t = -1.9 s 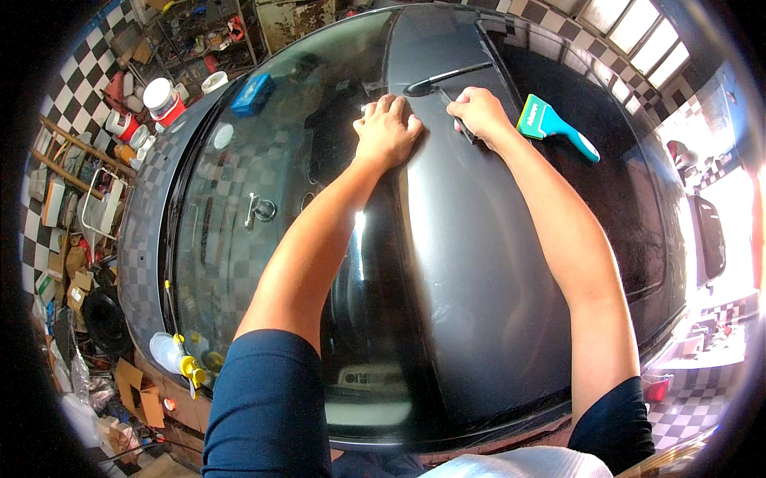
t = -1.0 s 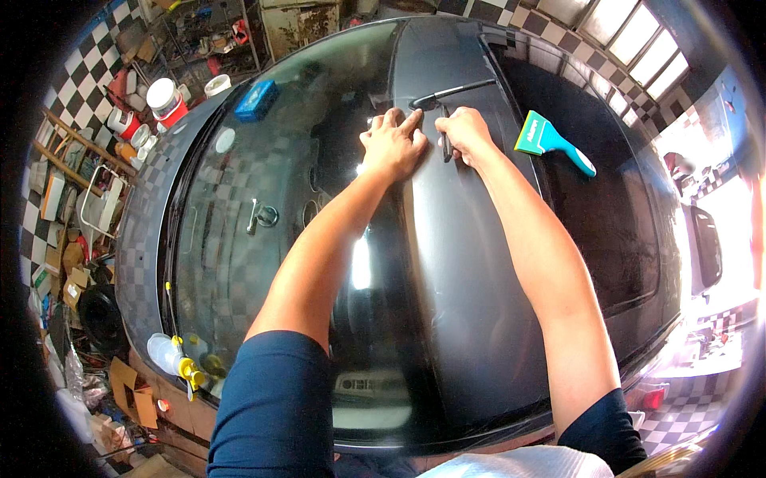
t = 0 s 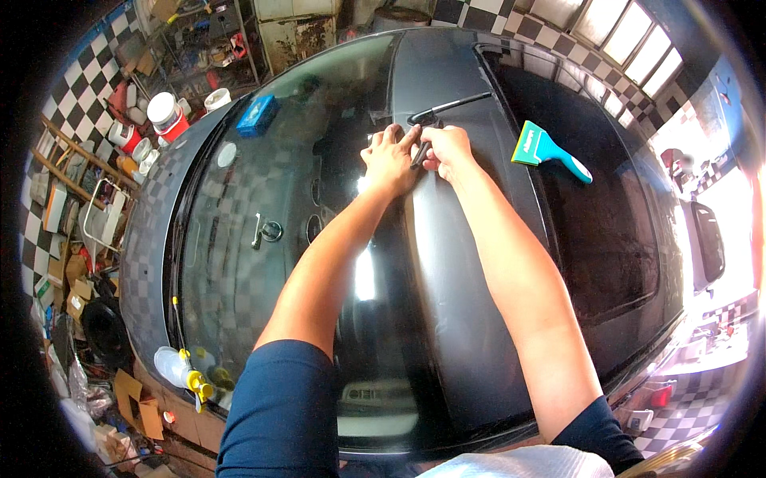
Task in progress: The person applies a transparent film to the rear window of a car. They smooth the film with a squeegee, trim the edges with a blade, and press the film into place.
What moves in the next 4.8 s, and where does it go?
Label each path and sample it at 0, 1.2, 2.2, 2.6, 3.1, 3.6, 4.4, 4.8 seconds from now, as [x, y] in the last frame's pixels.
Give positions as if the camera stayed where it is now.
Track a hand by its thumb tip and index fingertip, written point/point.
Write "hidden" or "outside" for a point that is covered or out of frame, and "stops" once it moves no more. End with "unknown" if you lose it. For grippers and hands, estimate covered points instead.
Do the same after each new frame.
black utility knife: [425, 148] [409, 153] [403, 155] [403, 154] [531, 174] [522, 168] stops
left hand: [416, 152]/[415, 129] [413, 158]/[402, 132] [411, 159]/[402, 134] [410, 160]/[405, 133] [410, 145]/[398, 129] [410, 124]/[399, 120] [418, 117]/[414, 118] [408, 105]/[402, 94]
right hand: [422, 133]/[424, 136] [412, 136]/[414, 140] [409, 135]/[409, 139] [407, 132]/[407, 137] [535, 184]/[528, 172] [526, 186]/[521, 171] stops

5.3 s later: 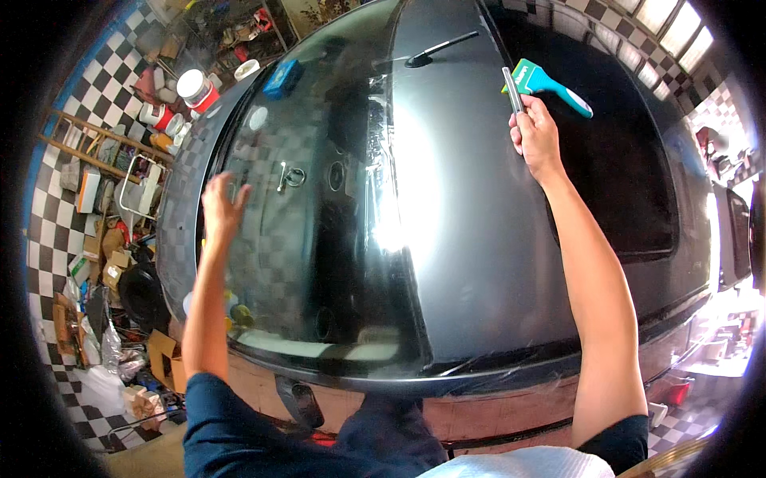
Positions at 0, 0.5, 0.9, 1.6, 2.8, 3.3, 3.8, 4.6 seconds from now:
black utility knife: [513, 94] [431, 208] [341, 328] [315, 350] [322, 352] stops
teal squeegee: [542, 82] [542, 82] [542, 82] [533, 82] [452, 63] [443, 66] [461, 58] [450, 67]
left hand: [243, 187]/[229, 171] [374, 295]/[413, 267] [330, 331]/[358, 302] [328, 352]/[332, 347] [335, 355]/[339, 352] stops
right hand: [517, 111]/[511, 99] [395, 315]/[361, 275] [381, 352]/[353, 313] [564, 99]/[559, 76] [481, 65]/[468, 51] [473, 70]/[462, 54] [489, 60]/[473, 47] [477, 76]/[470, 59]

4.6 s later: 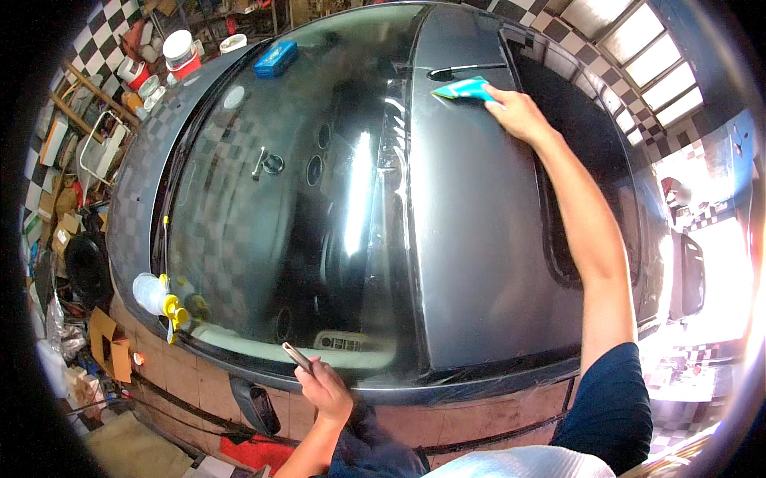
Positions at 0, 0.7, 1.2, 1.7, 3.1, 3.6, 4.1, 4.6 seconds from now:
black utility knife: [300, 360] [309, 356] [309, 356] [309, 355] [327, 347] [320, 349] [319, 349] [308, 352]
teal squeegee: [470, 90] [445, 99] [455, 93] [463, 92] [444, 103] [412, 92] [445, 101] [502, 104]
left hand: [314, 363]/[318, 361] [320, 361]/[323, 357] [319, 361]/[323, 357] [319, 359]/[324, 357] [339, 356]/[335, 350] [333, 358]/[329, 350] [332, 358]/[328, 349] [321, 358]/[324, 354]
right hand: [490, 103]/[484, 85] [465, 109]/[466, 102] [473, 106]/[475, 90] [483, 99]/[478, 82] [478, 110]/[478, 93] [438, 97]/[439, 88] [468, 109]/[468, 102] [518, 116]/[517, 104]

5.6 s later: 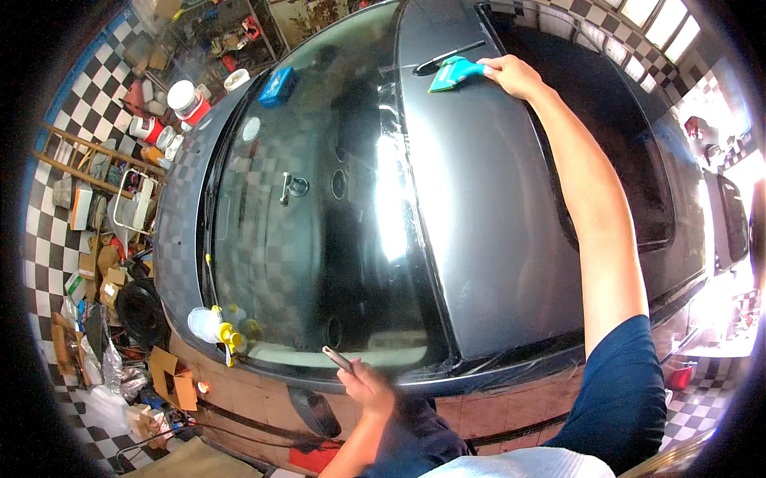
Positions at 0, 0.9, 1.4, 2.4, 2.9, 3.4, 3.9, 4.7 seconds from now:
black utility knife: [341, 362] [336, 379] [335, 376] [340, 383] [344, 376] [346, 372] [345, 370] [358, 338]
teal squeegee: [462, 72] [466, 59] [466, 58] [463, 58] [494, 52] [469, 60] [479, 62] [607, 135]
left hand: [355, 363]/[359, 363] [348, 379]/[351, 376] [348, 379]/[353, 376] [355, 382]/[341, 372] [355, 376]/[358, 375] [359, 372]/[361, 369] [356, 369]/[359, 367] [367, 349]/[368, 343]
right hand: [482, 69]/[477, 62] [490, 50]/[485, 47] [487, 48]/[481, 44] [489, 43]/[475, 41] [520, 47]/[510, 40] [490, 51]/[484, 45] [505, 57]/[497, 49] [579, 239]/[583, 214]

